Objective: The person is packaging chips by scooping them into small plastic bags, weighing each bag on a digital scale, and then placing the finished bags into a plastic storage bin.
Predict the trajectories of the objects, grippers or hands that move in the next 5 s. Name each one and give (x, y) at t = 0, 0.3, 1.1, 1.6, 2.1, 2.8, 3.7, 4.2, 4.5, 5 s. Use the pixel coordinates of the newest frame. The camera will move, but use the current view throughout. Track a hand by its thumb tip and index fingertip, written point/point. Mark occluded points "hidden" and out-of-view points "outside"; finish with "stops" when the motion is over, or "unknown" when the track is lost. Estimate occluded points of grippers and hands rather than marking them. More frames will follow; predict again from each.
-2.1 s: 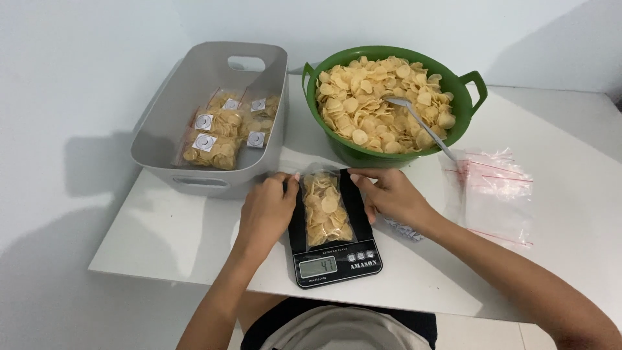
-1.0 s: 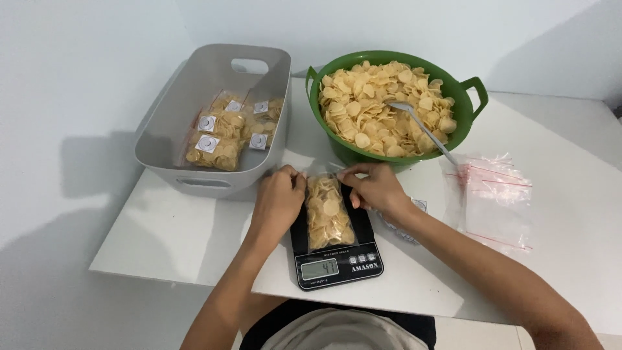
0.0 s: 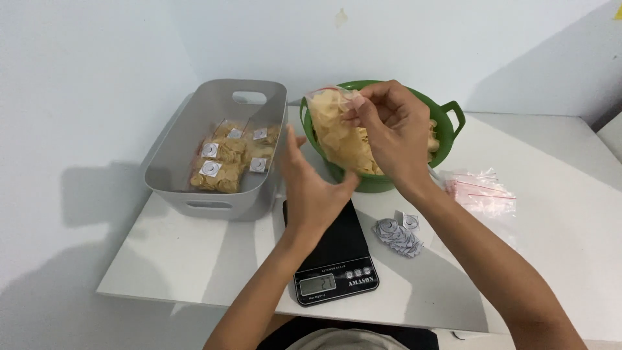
clear zip bag of chips: (338, 128) (325, 126) (302, 137) (296, 136) (294, 135) (288, 133) (318, 137) (350, 112) (352, 109) (328, 118)
metal spoon: hidden hidden (413, 110) (393, 104) (353, 136) (358, 149) (410, 106) (436, 68) (418, 86) (425, 100)
left hand: (351, 170)/(286, 123) (364, 143)/(314, 118) (329, 136)/(302, 121) (323, 135)/(293, 120) (324, 134)/(292, 117) (318, 133)/(289, 120) (347, 135)/(312, 111) (379, 123)/(347, 98) (384, 116)/(345, 94) (366, 113)/(312, 90)
right hand: (358, 96)/(355, 96) (343, 116)/(344, 110) (435, 106)/(431, 107) (445, 77)/(425, 90) (377, 115)/(362, 124) (361, 149)/(355, 144) (461, 106)/(441, 110) (512, 51)/(489, 61) (477, 80)/(454, 83) (468, 100)/(456, 107)

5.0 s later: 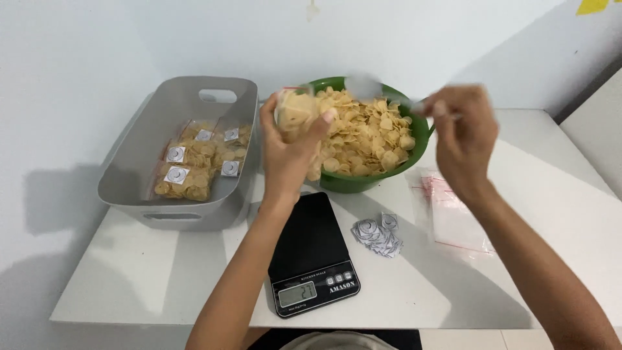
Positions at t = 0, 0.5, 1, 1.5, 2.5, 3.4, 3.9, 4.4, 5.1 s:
clear zip bag of chips: (297, 122) (285, 149) (299, 161) (310, 175) (308, 240) stops
metal spoon: (398, 99) (392, 146) (389, 155) stops
left hand: (339, 115)/(281, 90) (308, 175)/(264, 131) (319, 181)/(272, 144) (328, 199)/(284, 157) (285, 198)/(289, 201) (279, 201)/(282, 203) (277, 197)/(278, 199) stops
right hand: (442, 100)/(430, 106) (415, 168)/(415, 160) (384, 155)/(381, 151) (329, 164)/(332, 148) (308, 194)/(305, 191) (308, 199)/(308, 202) (306, 196)/(306, 198) (307, 190)/(308, 190) (313, 192)/(312, 191)

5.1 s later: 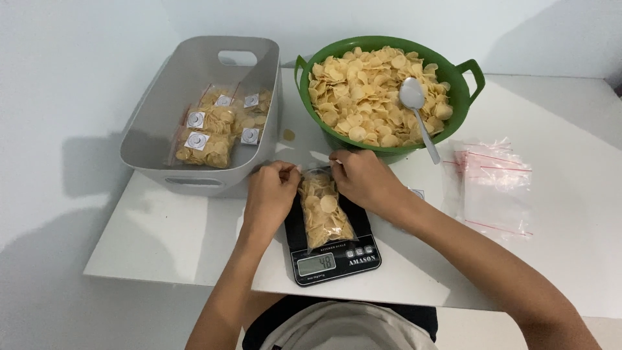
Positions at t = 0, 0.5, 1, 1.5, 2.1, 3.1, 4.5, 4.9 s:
clear zip bag of chips: (326, 210) (325, 210) (325, 210) (326, 212) (365, 107) (415, 53) (374, 103) (313, 172)
left hand: (296, 167)/(295, 170) (295, 167)/(295, 171) (297, 165)/(297, 171) (297, 171)/(299, 169) (344, 37)/(330, 29) (285, 109)/(289, 103) (350, 120)/(328, 104) (303, 171)/(293, 166)
right hand: (336, 162)/(335, 161) (332, 162)/(323, 158) (333, 158)/(324, 157) (337, 165)/(335, 172) (412, 64)/(406, 37) (415, 76)/(426, 48) (372, 113)/(375, 111) (315, 178)/(321, 153)

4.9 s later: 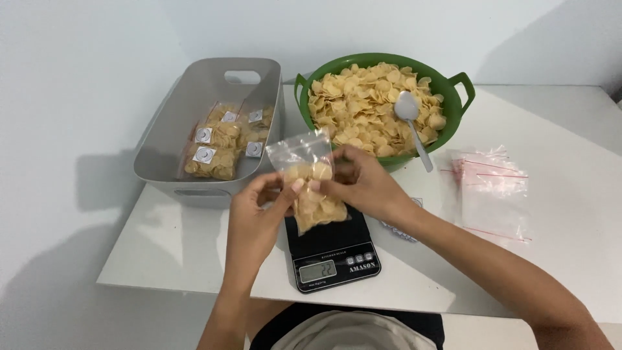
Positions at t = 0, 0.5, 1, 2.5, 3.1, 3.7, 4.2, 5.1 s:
clear zip bag of chips: (311, 185) (317, 203) (319, 217) (318, 215) (318, 215) (318, 215) (323, 192) (333, 52)
left hand: (301, 184)/(292, 179) (307, 195)/(301, 191) (305, 201)/(296, 200) (280, 190)/(272, 193) (303, 181)/(301, 173) (311, 170)/(312, 168) (333, 166)/(331, 175) (366, 60)/(342, 55)
right hand: (312, 190)/(319, 166) (316, 200)/(324, 190) (321, 207)/(334, 196) (359, 176)/(363, 184) (362, 177)/(366, 183) (363, 186)/(363, 185) (341, 214)/(349, 153) (420, 121)/(458, 118)

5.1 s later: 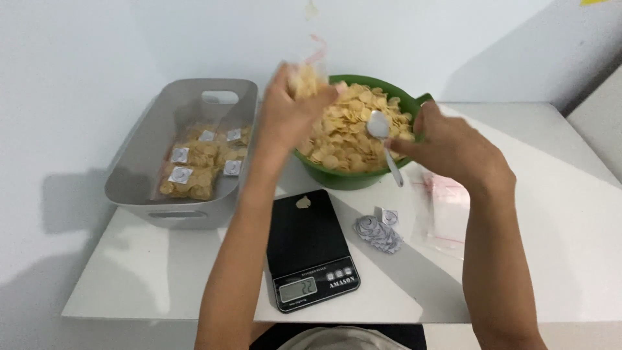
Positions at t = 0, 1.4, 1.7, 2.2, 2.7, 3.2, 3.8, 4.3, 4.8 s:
clear zip bag of chips: (305, 80) (303, 87) (310, 90) (334, 98) (350, 100) (308, 78) (274, 155) (291, 213) (298, 227)
metal spoon: (386, 149) (414, 111) (411, 113) (426, 85) (412, 56) (395, 132) (388, 146) stops
left hand: (336, 87)/(314, 81) (320, 106)/(296, 94) (327, 111)/(304, 94) (350, 116)/(325, 87) (370, 111)/(331, 83) (333, 105)/(287, 68) (294, 182)/(244, 128) (308, 228)/(267, 198) (296, 223)/(277, 206)
right hand: (388, 142)/(422, 139) (460, 97)/(446, 100) (446, 101)/(432, 107) (478, 74)/(460, 77) (470, 38)/(453, 44) (414, 154)/(402, 149) (399, 193)/(400, 161) (318, 240)/(312, 207) (318, 248)/(313, 217)

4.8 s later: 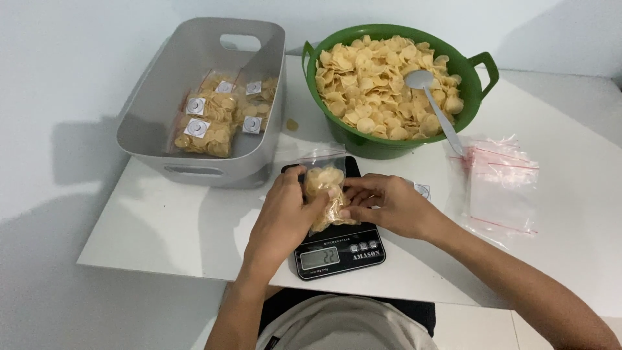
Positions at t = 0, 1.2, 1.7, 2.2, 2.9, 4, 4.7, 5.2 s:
clear zip bag of chips: (326, 192) (330, 198) (330, 198) (330, 198) (333, 199) (320, 218) (303, 249) (309, 256)
small white paper label: (422, 192) hidden hidden hidden hidden hidden (423, 188) (404, 193)
left hand: (325, 188)/(302, 168) (291, 173)/(279, 167) (290, 170)/(281, 165) (309, 161)/(297, 145) (327, 154)/(329, 154) (346, 236)/(293, 198) (328, 267)/(283, 225) (332, 278)/(290, 229)
right hand: (344, 216)/(340, 182) (391, 188)/(383, 180) (394, 187)/(385, 181) (393, 189)/(382, 181) (375, 205)/(365, 161) (365, 228)/(366, 157) (399, 190)/(405, 184) (404, 201)/(414, 197)

